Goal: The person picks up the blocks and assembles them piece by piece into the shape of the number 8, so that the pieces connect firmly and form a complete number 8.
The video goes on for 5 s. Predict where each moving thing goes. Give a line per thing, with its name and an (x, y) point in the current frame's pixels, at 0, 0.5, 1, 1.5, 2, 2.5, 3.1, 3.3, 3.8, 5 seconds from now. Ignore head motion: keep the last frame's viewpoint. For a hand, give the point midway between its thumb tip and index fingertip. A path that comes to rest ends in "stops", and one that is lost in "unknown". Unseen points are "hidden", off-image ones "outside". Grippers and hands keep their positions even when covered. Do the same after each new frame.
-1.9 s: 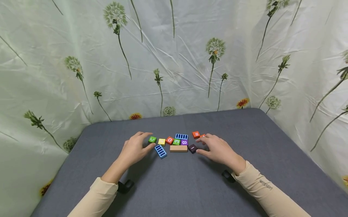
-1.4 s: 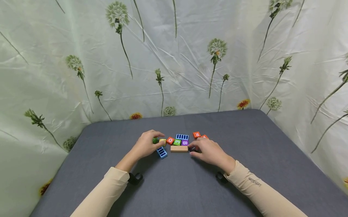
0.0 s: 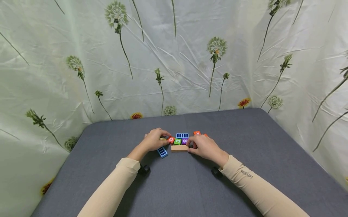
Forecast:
long plain wooden block: (180, 148) (180, 148) (181, 150) (183, 155) (186, 159) (186, 163) (186, 166) stops
red tile marked 0: (171, 140) (171, 140) (171, 139) (171, 142) (170, 151) (171, 154) (171, 157) (171, 159) stops
blue ladder-patterned block: (163, 152) (163, 152) (163, 152) (163, 152) (164, 149) (162, 147) stops
left hand: (169, 140) (169, 141) (168, 141) (168, 145) (167, 155) (168, 158) (167, 160) (168, 161) (168, 164) (167, 165)
right hand: (186, 150) (186, 152) (188, 153) (191, 157) (195, 162) (195, 165) (195, 167) (195, 169) (194, 169) (196, 162)

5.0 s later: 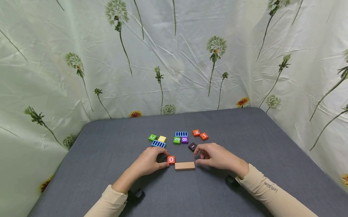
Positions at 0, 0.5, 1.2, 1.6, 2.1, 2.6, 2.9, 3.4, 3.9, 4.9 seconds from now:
red tile marked 1: (204, 136) (204, 136) (204, 139) (206, 141) (204, 146) (198, 155) (196, 157) stops
right hand: (195, 160) (205, 138) (206, 140) (207, 142) (205, 147) (200, 157) (198, 158) stops

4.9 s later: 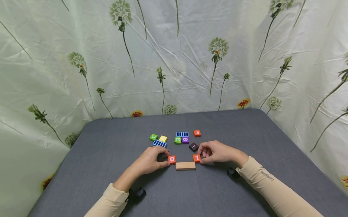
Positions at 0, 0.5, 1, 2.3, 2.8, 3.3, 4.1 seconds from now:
left hand: (167, 162) (167, 162) (167, 161) (161, 138) stops

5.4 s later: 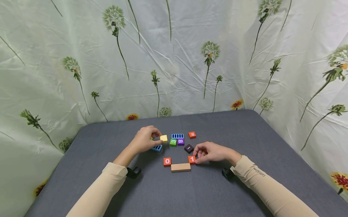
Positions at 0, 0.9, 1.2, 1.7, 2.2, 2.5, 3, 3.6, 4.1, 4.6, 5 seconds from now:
yellow tile: (164, 138) (164, 148) (165, 153) (166, 163) (167, 173) stops
left hand: (160, 142) (160, 152) (161, 157) (162, 167) (163, 176) (163, 179) stops

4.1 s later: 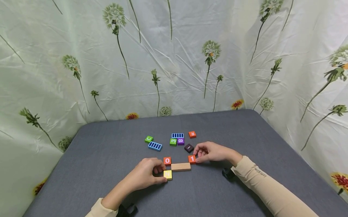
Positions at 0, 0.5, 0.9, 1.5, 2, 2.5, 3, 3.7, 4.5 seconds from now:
red tile marked R: (192, 134) (192, 134) (192, 134) (192, 133) (194, 134) (195, 134) (195, 132) (197, 133) (200, 135)
right hand: (194, 160) (197, 147) (196, 138) (192, 136) (195, 136) (196, 135) (197, 136) (198, 136) (202, 137)

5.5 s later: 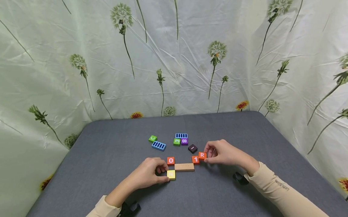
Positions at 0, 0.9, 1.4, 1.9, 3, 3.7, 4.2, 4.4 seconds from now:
red tile marked R: (202, 156) (199, 173) stops
right hand: (204, 159) (202, 176) (202, 176) (201, 176) (202, 174) stops

